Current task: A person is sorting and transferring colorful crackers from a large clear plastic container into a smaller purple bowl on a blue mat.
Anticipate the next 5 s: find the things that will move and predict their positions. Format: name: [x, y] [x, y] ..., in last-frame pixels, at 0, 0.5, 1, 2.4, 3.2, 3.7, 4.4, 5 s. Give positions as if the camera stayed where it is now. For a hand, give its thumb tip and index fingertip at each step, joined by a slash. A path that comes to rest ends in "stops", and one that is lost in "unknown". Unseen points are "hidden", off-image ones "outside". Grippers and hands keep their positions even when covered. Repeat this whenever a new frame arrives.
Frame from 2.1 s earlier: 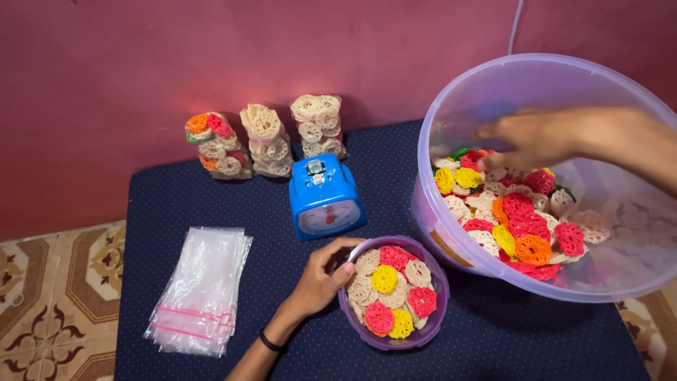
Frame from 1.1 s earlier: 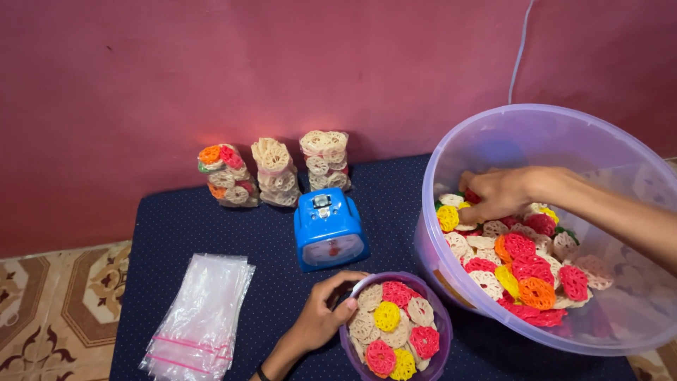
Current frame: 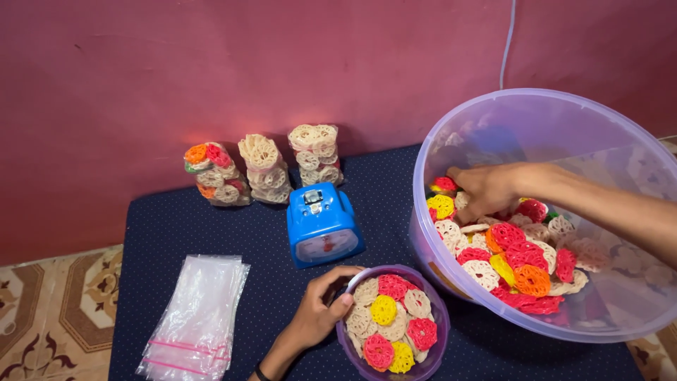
green cracker: hidden hidden [521, 199] [572, 233] [554, 246] [560, 250] [556, 242] [553, 240]
bunch of cream crackers: hidden [475, 183] [548, 213] [574, 253] [580, 261] [591, 260] [592, 264] [579, 260]
right hand: [458, 223]/[452, 184] [474, 225]/[467, 206] [515, 238]/[499, 205] [508, 274]/[545, 236] [516, 293]/[530, 235] [524, 279]/[529, 247] [524, 260]/[531, 230] [518, 256]/[528, 226]

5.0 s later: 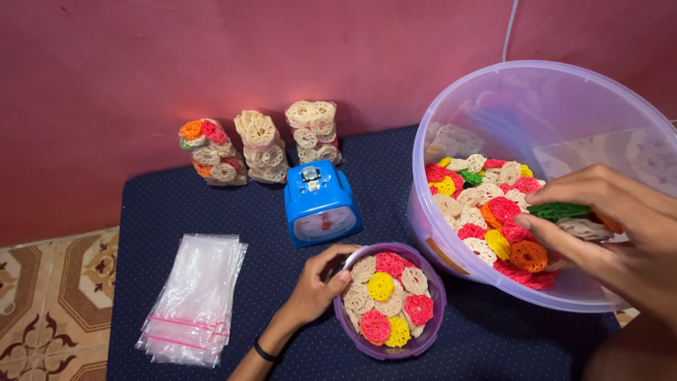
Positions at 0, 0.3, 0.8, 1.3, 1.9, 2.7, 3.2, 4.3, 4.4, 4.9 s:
orange cracker: [607, 220] [603, 221] [593, 224] [594, 222] [596, 217] [593, 220] [592, 223] [442, 355] [433, 326] [416, 320]
green cracker: [557, 211] [556, 212] [550, 212] [539, 212] [460, 181] stops
right hand: [522, 227]/[534, 197] [522, 226]/[529, 197] [520, 234]/[531, 196] [521, 243]/[531, 194] [539, 226]/[527, 166] [546, 213]/[523, 192] [549, 220]/[524, 204] [430, 371]/[443, 363] [428, 338]/[420, 332] [451, 306]/[413, 290]

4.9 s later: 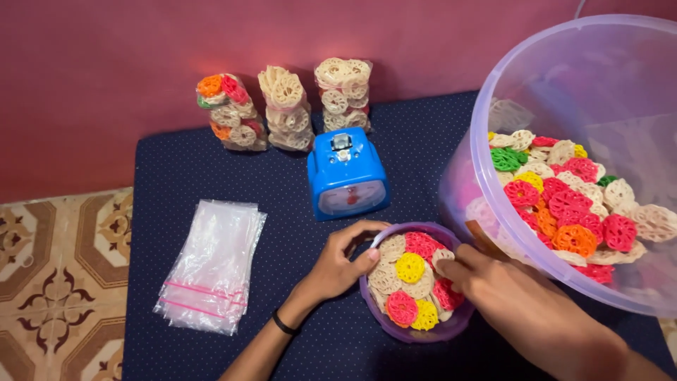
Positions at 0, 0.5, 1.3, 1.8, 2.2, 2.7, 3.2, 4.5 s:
orange cracker: [446, 303] [428, 295] [422, 287] stops
right hand: [479, 290]/[439, 271] [432, 308]/[430, 297] [467, 336]/[442, 311] unknown

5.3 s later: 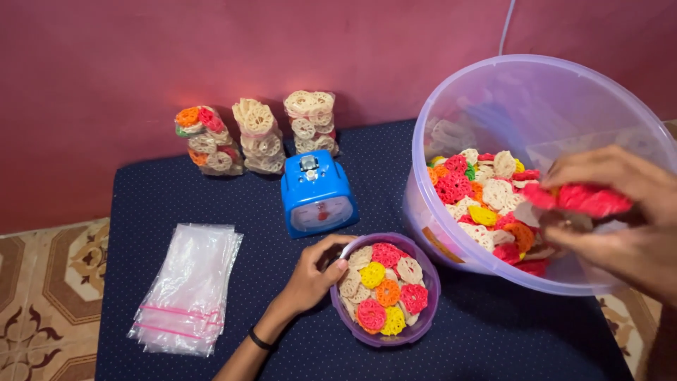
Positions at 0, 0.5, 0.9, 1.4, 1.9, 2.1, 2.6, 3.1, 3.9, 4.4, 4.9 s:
red cracker: [590, 200] [558, 216] [531, 215] [535, 216] [529, 217] [532, 216] [619, 194] [631, 199] [606, 195] [579, 201] [557, 215]
green cracker: [500, 172] [552, 182] [571, 190] [576, 180] [463, 146] stops
yellow cracker: hidden hidden [559, 209] [566, 214] [561, 205] [561, 200] [651, 186] [658, 190] [643, 187] [610, 187] [580, 203]
bunch of cream crackers: [571, 220] hidden hidden hidden hidden [597, 226] [569, 208] [568, 199] [562, 209] [557, 223] hidden
right hand: [544, 231]/[552, 174] [532, 238]/[520, 193] [533, 232]/[536, 148] [539, 216]/[525, 209] [547, 224]/[516, 203] [548, 216]/[519, 192] [577, 194]/[596, 173] [582, 195]/[611, 170] [566, 185]/[593, 177] [554, 207]/[558, 176] [539, 224]/[533, 199]

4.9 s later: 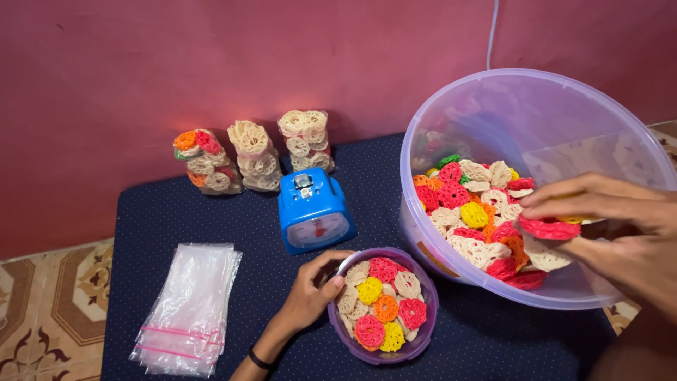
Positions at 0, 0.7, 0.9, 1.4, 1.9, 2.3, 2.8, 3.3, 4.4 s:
red cracker: [549, 228] [544, 224] [545, 221] [545, 218] [543, 225] [547, 220] [552, 215] [616, 204] [384, 269]
yellow cracker: [571, 215] [564, 207] [566, 209] [571, 203] [562, 194] [484, 198] stops
right hand: [532, 237]/[524, 212] [532, 232]/[522, 201] [540, 227]/[523, 203] [538, 232]/[524, 194] [540, 227]/[525, 206] [540, 228]/[524, 199] [534, 220]/[528, 202] [631, 211]/[589, 183] [403, 312]/[385, 279]

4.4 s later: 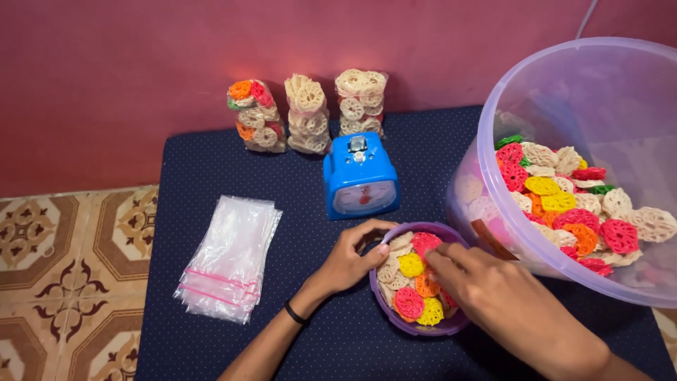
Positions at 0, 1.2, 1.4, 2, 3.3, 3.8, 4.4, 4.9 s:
right hand: [442, 290]/[426, 255] [485, 304]/[428, 259] [484, 329]/[444, 291] [617, 167]/[582, 138] [528, 149]/[530, 148] [527, 157]/[534, 163] [536, 157]/[551, 167] [536, 156]/[545, 168]

